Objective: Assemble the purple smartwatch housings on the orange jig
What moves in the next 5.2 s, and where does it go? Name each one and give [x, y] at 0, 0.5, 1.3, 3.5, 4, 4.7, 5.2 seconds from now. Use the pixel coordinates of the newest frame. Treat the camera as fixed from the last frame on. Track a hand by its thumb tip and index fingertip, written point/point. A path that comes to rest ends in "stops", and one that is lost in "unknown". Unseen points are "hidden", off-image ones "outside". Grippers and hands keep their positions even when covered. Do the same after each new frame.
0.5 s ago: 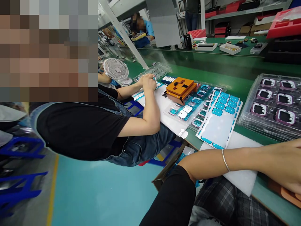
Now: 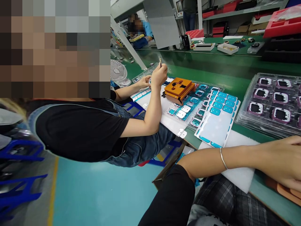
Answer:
left hand: outside outside [228, 114]/[218, 98] outside outside [296, 191]/outside outside

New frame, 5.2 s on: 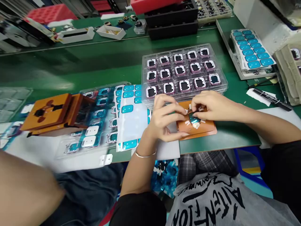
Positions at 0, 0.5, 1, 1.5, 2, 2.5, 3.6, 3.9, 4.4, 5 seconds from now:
purple smartwatch housing: [199, 83] [199, 83] [197, 83] [199, 106] [201, 107] [201, 109] [194, 116] [194, 116] [194, 115] [188, 115]
blue-filmed watch lens: [194, 117] [196, 119] [195, 117] [195, 117] [195, 117] [195, 117] [195, 117] [194, 116] [194, 116] [188, 115]
left hand: [189, 135]/[186, 121] [192, 127]/[195, 122] [193, 132]/[197, 121] [191, 143]/[195, 122] [192, 136]/[190, 119] [192, 130]/[189, 117] [194, 124]/[192, 109] [193, 123]/[192, 110] [196, 123]/[193, 107] [185, 129]/[185, 103]
right hand: [197, 112]/[195, 113] [196, 108]/[194, 106] [201, 88]/[197, 86] [201, 105]/[199, 110] [204, 112]/[207, 106] [205, 114]/[201, 106] [198, 119]/[195, 113] [200, 118]/[195, 111] [199, 119]/[192, 108] [195, 124]/[185, 105]

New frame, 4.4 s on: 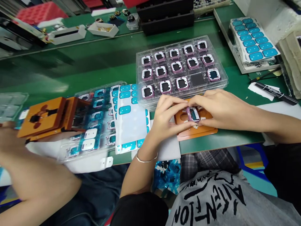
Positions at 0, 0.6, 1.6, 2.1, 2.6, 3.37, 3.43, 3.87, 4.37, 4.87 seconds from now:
purple smartwatch housing: [193, 114] [185, 116] [185, 116] [189, 118] [201, 78] hidden hidden hidden hidden [198, 78]
purple smartwatch housing: [182, 83] [182, 83] [182, 83] [182, 83] [182, 83] [182, 83] [182, 83] [178, 76] [181, 79] [191, 103]
blue-filmed watch lens: [193, 115] [186, 116] [186, 115] [190, 118] hidden hidden hidden hidden hidden [198, 78]
left hand: [196, 122]/[192, 106] [184, 130]/[182, 103] [186, 126]/[187, 101] [189, 128]/[191, 103] [162, 103]/[145, 79] unknown
right hand: [199, 117]/[191, 107] [194, 125]/[183, 105] [184, 111]/[188, 109] [182, 112]/[192, 108] [199, 77]/[195, 77] [189, 81]/[184, 78] [188, 84]/[182, 79] [189, 84]/[182, 84] [188, 87]/[185, 83] [192, 106]/[185, 102]

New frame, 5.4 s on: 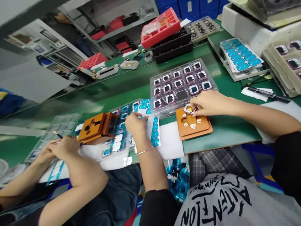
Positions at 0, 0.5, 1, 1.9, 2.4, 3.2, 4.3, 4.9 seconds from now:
purple smartwatch housing: [190, 109] [192, 108] [195, 108] [195, 111] [191, 118] [191, 119] [184, 93] [182, 95]
blue-filmed watch lens: [142, 117] [161, 113] [186, 117] [192, 121] [191, 119] [191, 119] hidden [182, 95]
left hand: [147, 117]/[142, 117] [168, 108]/[162, 109] [185, 121]/[188, 122] [183, 121]/[190, 123] [192, 126]/[187, 114] [192, 126]/[188, 115] [141, 103]/[141, 101] [148, 114]/[146, 106]
right hand: [195, 114]/[194, 110] [195, 115]/[198, 111] [198, 115]/[198, 112] [197, 113]/[193, 111] [192, 122]/[188, 115] [196, 123]/[196, 119] [185, 101]/[180, 91] [191, 83]/[192, 82]

